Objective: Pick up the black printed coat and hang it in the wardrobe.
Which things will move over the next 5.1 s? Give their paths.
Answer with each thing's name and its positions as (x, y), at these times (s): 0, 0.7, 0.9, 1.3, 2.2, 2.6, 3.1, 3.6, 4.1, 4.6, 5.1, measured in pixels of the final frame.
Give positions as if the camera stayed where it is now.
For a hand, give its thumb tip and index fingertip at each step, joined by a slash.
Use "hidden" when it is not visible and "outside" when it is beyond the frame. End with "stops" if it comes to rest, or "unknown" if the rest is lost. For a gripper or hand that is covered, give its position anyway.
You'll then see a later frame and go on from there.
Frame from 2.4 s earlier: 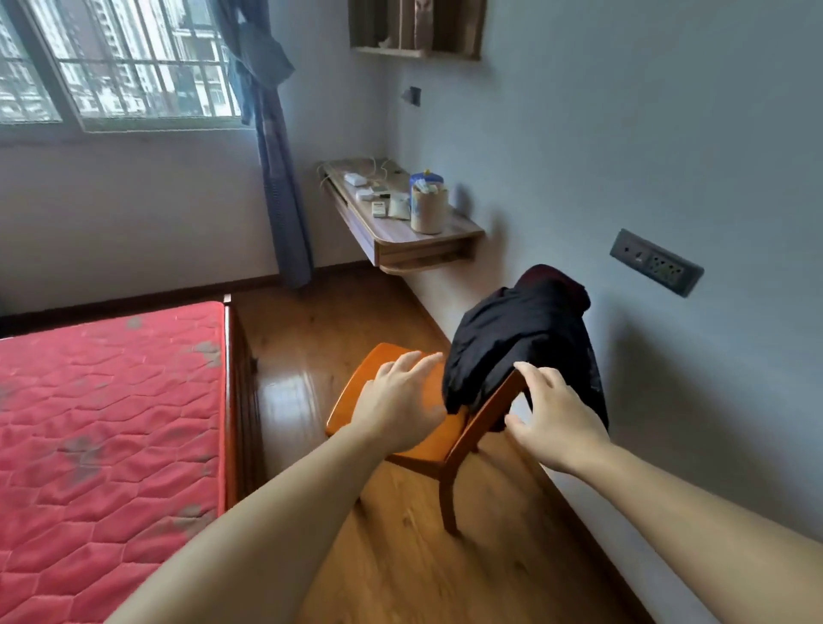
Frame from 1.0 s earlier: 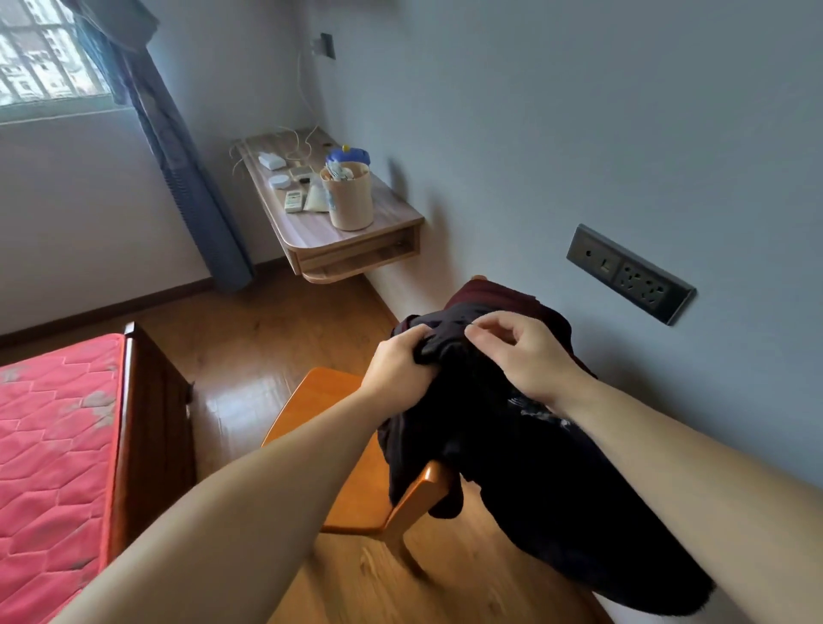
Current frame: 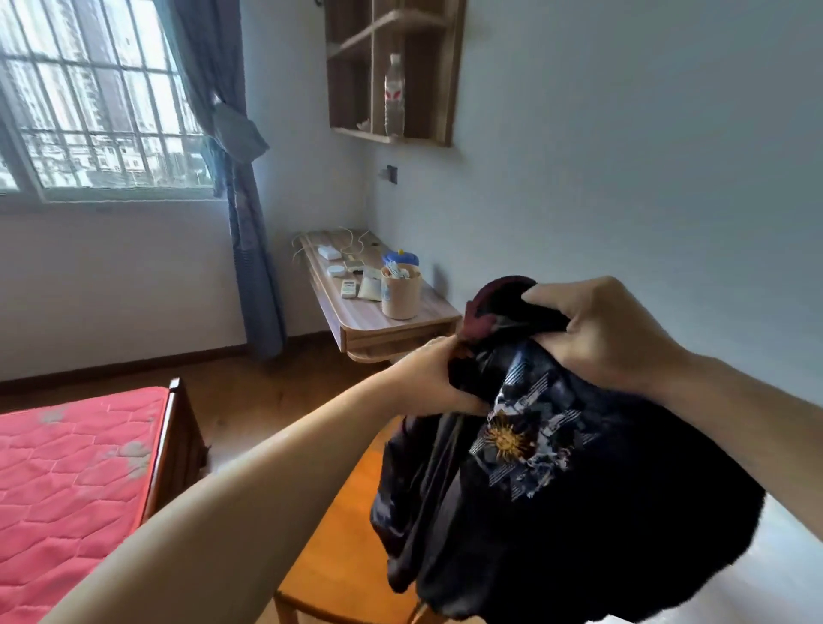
maroon coat with black printed lining: (553, 476) (286, 461) (169, 513) outside hidden hidden hidden hidden hidden hidden hidden
left hand: (487, 401)/(486, 353) (242, 284)/(197, 338) (75, 260)/outside outside unknown
right hand: (531, 331)/(521, 331) (361, 296)/(333, 301) (273, 366)/(270, 367) outside/(139, 545) unknown

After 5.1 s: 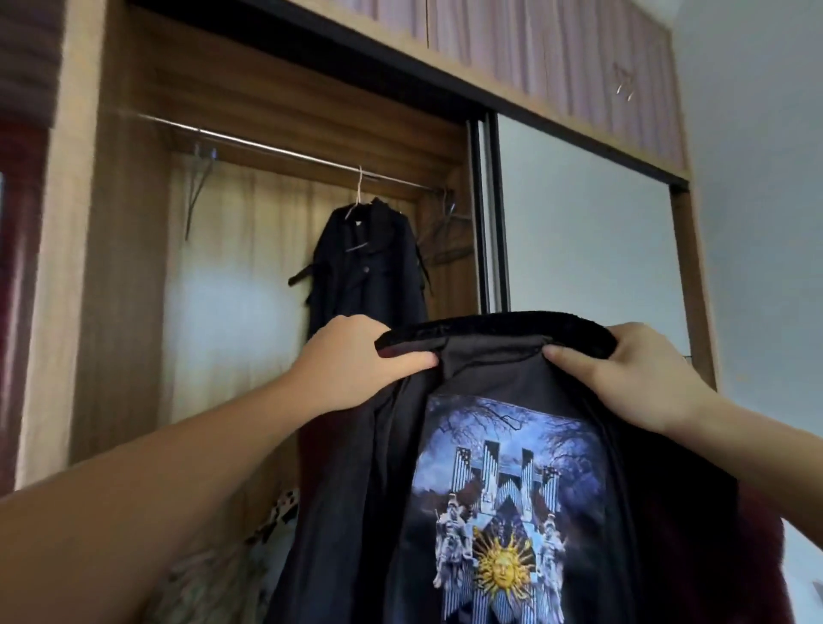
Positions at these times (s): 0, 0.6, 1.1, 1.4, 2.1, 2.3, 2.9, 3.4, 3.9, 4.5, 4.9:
maroon coat with black printed lining: (514, 482) (327, 378) (275, 363) (222, 334) (190, 296) (192, 292) (194, 285) (189, 291) (189, 338) (227, 412) (232, 464)
blue wire hanger: (198, 187) (198, 187) (198, 187) (198, 187) (206, 182) (208, 189) (205, 173) (244, 199) (254, 311) (299, 395) (333, 436)
left hand: (435, 356)/(383, 371) (278, 309)/(235, 322) (255, 290)/(216, 297) (227, 246)/(204, 245) (211, 230)/(187, 218) (212, 232)/(188, 218) (216, 234)/(194, 218) (219, 242)/(198, 224) (224, 277)/(205, 265) (249, 325)/(225, 317) (264, 358)/(235, 355)
right hand: (544, 349)/(572, 373) (349, 304)/(365, 295) (307, 311)/(319, 313) (264, 291)/(278, 295) (224, 153)/(220, 167) (228, 182)/(228, 187) (231, 162)/(234, 163) (278, 204)/(281, 215) (251, 301)/(253, 302) (262, 351)/(270, 356) (263, 389)/(273, 396)

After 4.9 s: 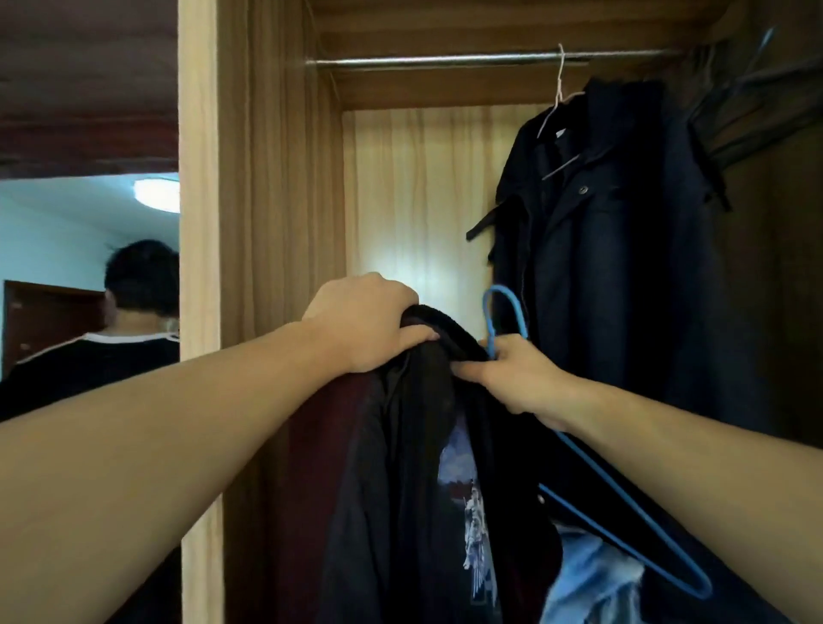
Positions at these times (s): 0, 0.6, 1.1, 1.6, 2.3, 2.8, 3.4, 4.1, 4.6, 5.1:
maroon coat with black printed lining: (411, 476) outside hidden hidden hidden hidden hidden hidden hidden hidden
left hand: (444, 322)/(406, 317) outside unknown
right hand: (447, 366)/(461, 379) outside unknown

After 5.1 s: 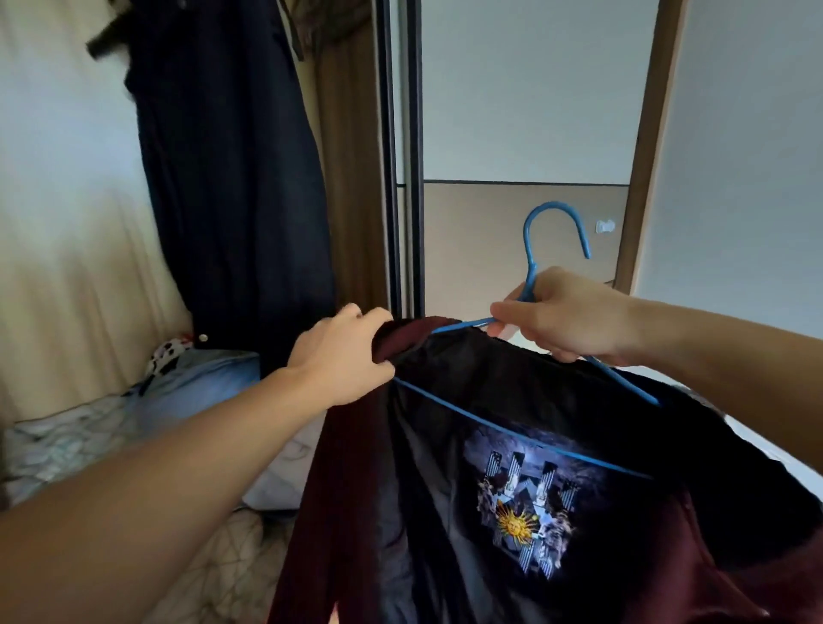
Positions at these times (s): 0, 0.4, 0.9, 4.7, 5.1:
maroon coat with black printed lining: (514, 495) (479, 450) (514, 470) hidden outside
blue wire hanger: (527, 373) (513, 362) (519, 369) hidden outside
left hand: (392, 362)/(394, 320) (375, 300)/(390, 289) (467, 317)/(468, 312) unknown
right hand: (494, 308)/(495, 335) (486, 310)/(492, 336) (470, 293)/(475, 304) unknown

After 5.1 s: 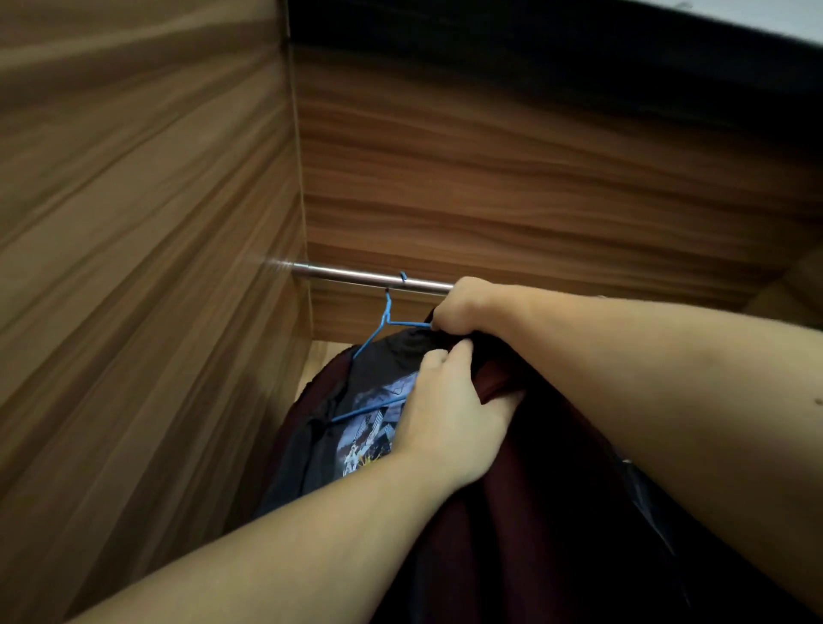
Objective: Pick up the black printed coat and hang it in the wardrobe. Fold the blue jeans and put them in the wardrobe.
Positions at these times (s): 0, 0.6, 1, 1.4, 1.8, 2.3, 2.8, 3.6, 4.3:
maroon coat with black printed lining: (457, 495) (487, 477) (438, 522) outside hidden hidden hidden hidden hidden
blue wire hanger: (386, 341) (367, 321) (355, 321) (353, 309) (353, 309) (353, 309) hidden hidden hidden
left hand: (525, 385)/(492, 351) (470, 327)/(441, 283) (458, 362)/(427, 315) (432, 417)/(382, 318) outside/(419, 521) unknown
right hand: (443, 322)/(452, 324) (446, 277)/(457, 287) (422, 308)/(434, 322) (424, 304)/(444, 323) outside/(579, 598) unknown

